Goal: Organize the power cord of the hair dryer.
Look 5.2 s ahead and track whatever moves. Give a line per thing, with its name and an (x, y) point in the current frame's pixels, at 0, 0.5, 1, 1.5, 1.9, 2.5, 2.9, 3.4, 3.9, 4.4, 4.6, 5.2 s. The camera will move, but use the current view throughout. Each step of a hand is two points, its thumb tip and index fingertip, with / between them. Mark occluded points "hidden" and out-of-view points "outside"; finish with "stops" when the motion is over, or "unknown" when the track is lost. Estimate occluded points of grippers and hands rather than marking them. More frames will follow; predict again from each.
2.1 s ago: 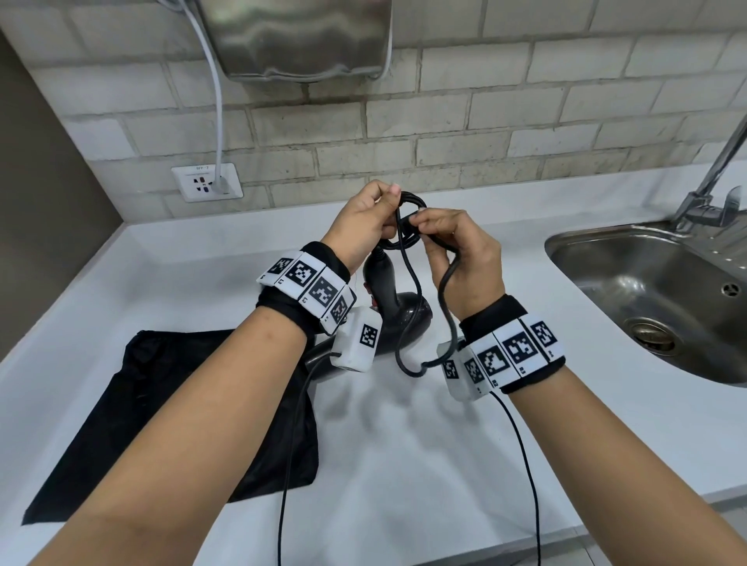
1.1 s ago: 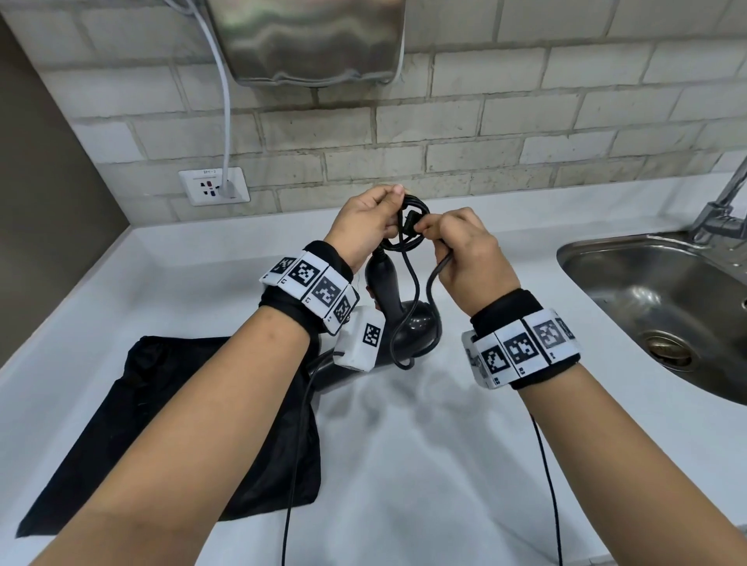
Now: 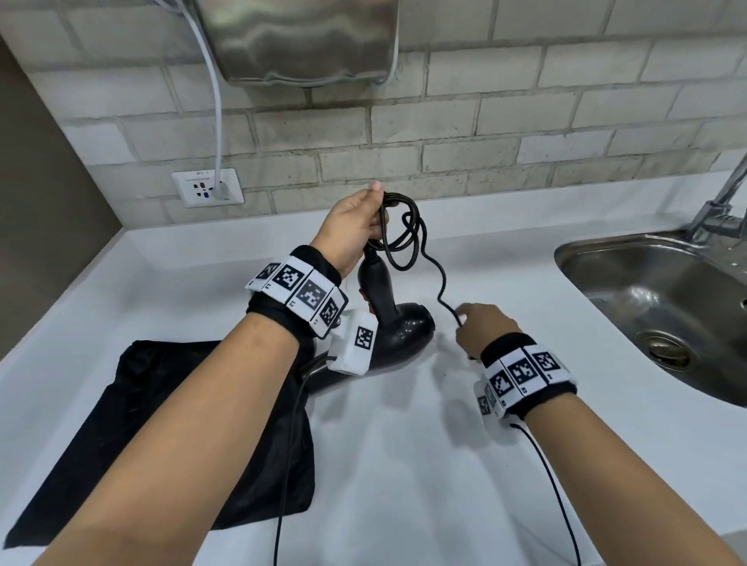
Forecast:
left hand: (376, 182)/(398, 203) (376, 183)/(395, 204) (388, 183)/(403, 210) (396, 193)/(399, 213) (409, 200)/(404, 220) (408, 205)/(409, 213) (401, 204)/(411, 214) (383, 187)/(396, 207) (394, 200)/(387, 207) (398, 203)/(387, 208) (401, 204)/(390, 211) (402, 205)/(399, 217)
right hand: (461, 324)/(457, 315) (416, 271)/(407, 279) (446, 318)/(445, 321) (401, 254)/(393, 226) (426, 253)/(410, 251) (421, 226)/(406, 237) (412, 172)/(406, 179) (403, 224)/(392, 212) (406, 249)/(396, 237) (480, 327)/(451, 329) (468, 360)/(443, 361) (473, 342)/(449, 335)

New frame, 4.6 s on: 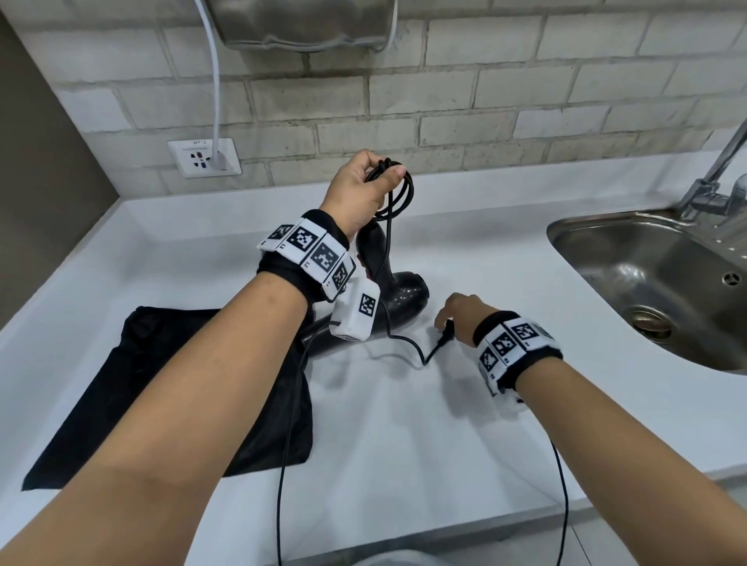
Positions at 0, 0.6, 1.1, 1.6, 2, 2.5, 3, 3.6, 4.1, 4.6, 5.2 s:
black power cord with plug: (392, 198) (400, 200) (406, 207) (405, 205) (407, 201) (402, 200) (402, 201) (402, 204) (396, 197) stops
left hand: (399, 169)/(388, 175) (399, 170)/(397, 180) (400, 168)/(400, 181) (398, 163)/(396, 182) (398, 161)/(400, 179) (391, 159)/(396, 176) (392, 158)/(397, 177) (388, 155)/(395, 176) (380, 150)/(393, 172) (370, 150)/(373, 172) (372, 153)/(379, 181)
right hand: (460, 325)/(436, 327) (465, 308)/(442, 302) (450, 214)/(442, 221) (420, 211)/(411, 218) (414, 203)/(412, 165) (423, 191)/(407, 163) (412, 199)/(400, 195) (442, 215)/(433, 221) (397, 220)/(385, 211) (452, 266)/(440, 266) (389, 231)/(382, 230)

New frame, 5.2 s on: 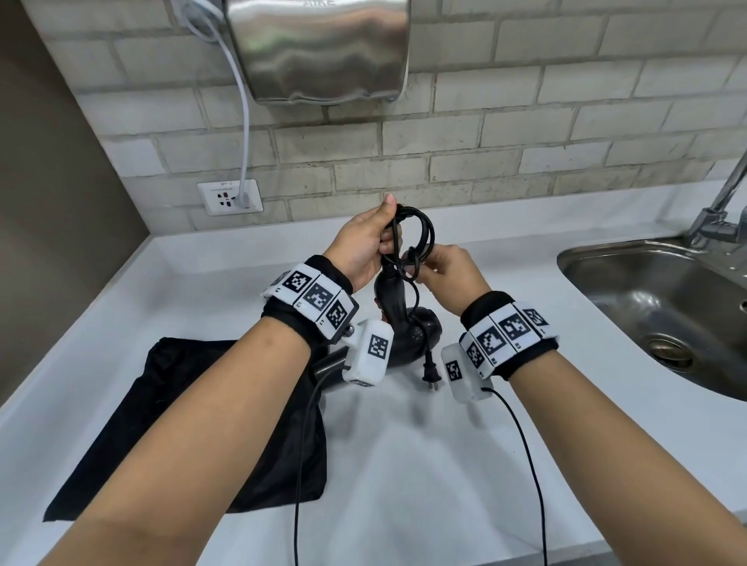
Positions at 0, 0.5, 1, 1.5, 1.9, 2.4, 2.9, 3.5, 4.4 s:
left hand: (390, 194)/(397, 220) (404, 203)/(392, 224) (404, 215)/(405, 218) (429, 230)/(433, 214) (411, 209)/(418, 206) (412, 209)/(413, 215) (411, 214)/(409, 219) (406, 214)/(407, 217) (401, 205)/(407, 211)
right hand: (406, 264)/(398, 263) (460, 276)/(449, 282) (425, 251)/(417, 262) (439, 190)/(431, 206) (424, 220)/(424, 239) (415, 239)/(410, 232) (450, 251)/(437, 249) (464, 337)/(465, 341) (429, 233)/(425, 234)

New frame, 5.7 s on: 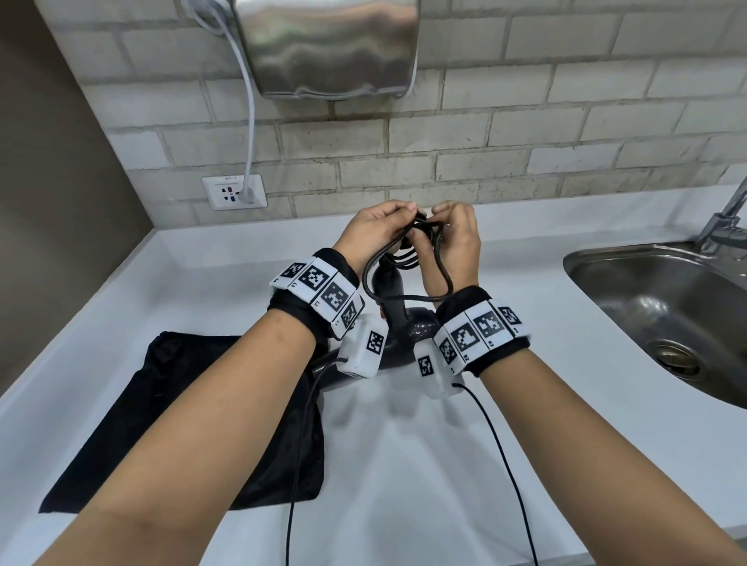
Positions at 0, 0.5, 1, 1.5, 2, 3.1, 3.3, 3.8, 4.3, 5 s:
black power cord with plug: (411, 243) (414, 247) (406, 239) (404, 238) (400, 222) (406, 233) (408, 236) (412, 232) (402, 229) (399, 234)
left hand: (411, 206)/(425, 215) (414, 207)/(421, 224) (407, 197)/(414, 221) (397, 195)/(402, 217) (379, 186)/(394, 201) (401, 204)/(407, 207) (404, 203)/(408, 214) (415, 213)/(427, 219) (397, 195)/(407, 206) (401, 203)/(402, 211)
right hand: (417, 228)/(425, 217) (403, 243)/(409, 237) (442, 322)/(444, 331) (425, 263)/(416, 270) (431, 302)/(424, 306) (427, 244)/(416, 254) (435, 217)/(425, 224) (427, 172)/(418, 184) (406, 242)/(400, 222) (451, 373)/(432, 355)

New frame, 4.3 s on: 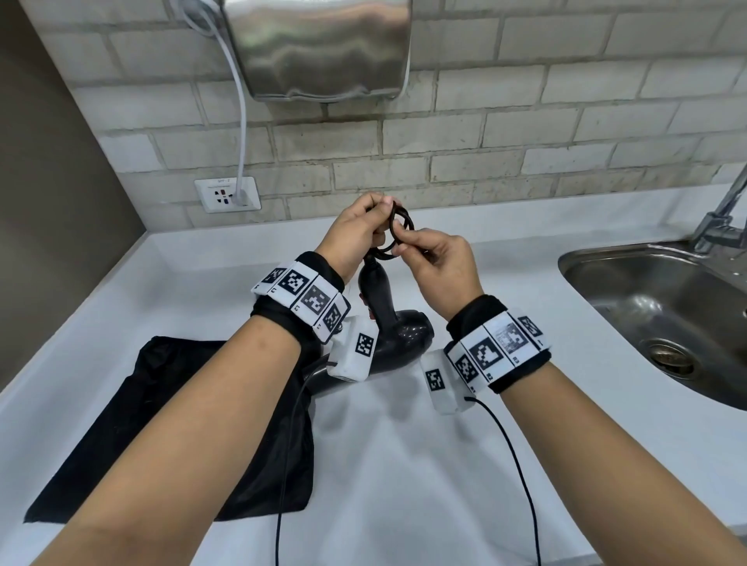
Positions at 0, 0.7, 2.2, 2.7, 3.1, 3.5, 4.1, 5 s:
black power cord with plug: (394, 232) (393, 237) (404, 246) (394, 240) (395, 234) (397, 237) (403, 240) (404, 242)
left hand: (389, 198)/(399, 210) (394, 206)/(395, 214) (398, 206)/(408, 215) (388, 199)/(401, 213) (374, 191)/(387, 204) (382, 193)/(393, 208) (407, 212)/(405, 215) (414, 219)/(413, 222)
right hand: (399, 246)/(393, 225) (445, 375)/(427, 357) (402, 243)/(412, 206) (404, 261)/(399, 238) (461, 262)/(452, 256) (398, 287)/(388, 272) (436, 285)/(426, 279) (428, 209)/(421, 215)

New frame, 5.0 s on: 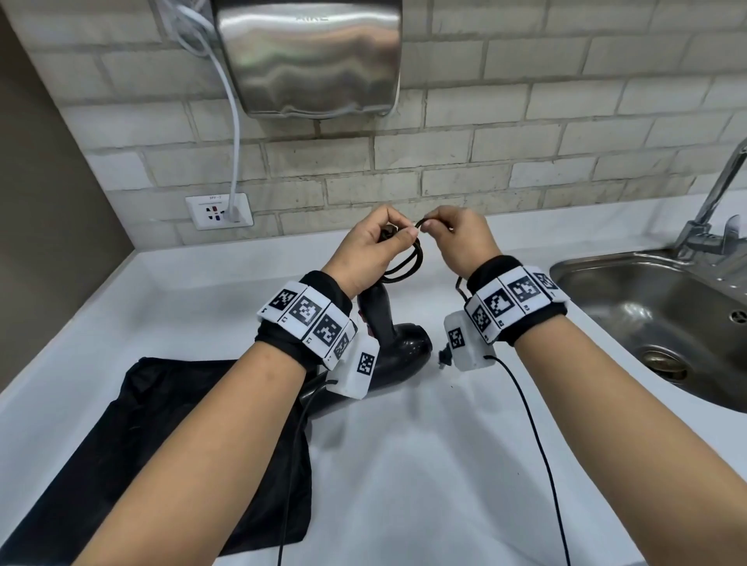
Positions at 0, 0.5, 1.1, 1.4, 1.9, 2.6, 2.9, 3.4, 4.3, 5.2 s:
black power cord with plug: (402, 253) (394, 242) (392, 242) (397, 236) (398, 234) (396, 237) (408, 235) (404, 234) (399, 236) (401, 249)
left hand: (412, 229)/(411, 232) (385, 210)/(399, 216) (375, 207)/(388, 210) (376, 207)/(389, 209) (385, 209)/(396, 212) (384, 209)/(398, 209) (389, 213)/(404, 210) (395, 214)/(410, 217) (387, 210)/(410, 207) (391, 212)/(405, 213)
right hand: (425, 220)/(418, 226) (410, 222)/(415, 238) (451, 328)/(445, 330) (450, 259)/(455, 249) (395, 251)/(407, 254) (382, 263)/(403, 251) (390, 252)/(404, 246) (380, 255)/(398, 239) (392, 281)/(399, 262) (403, 285)/(393, 276)

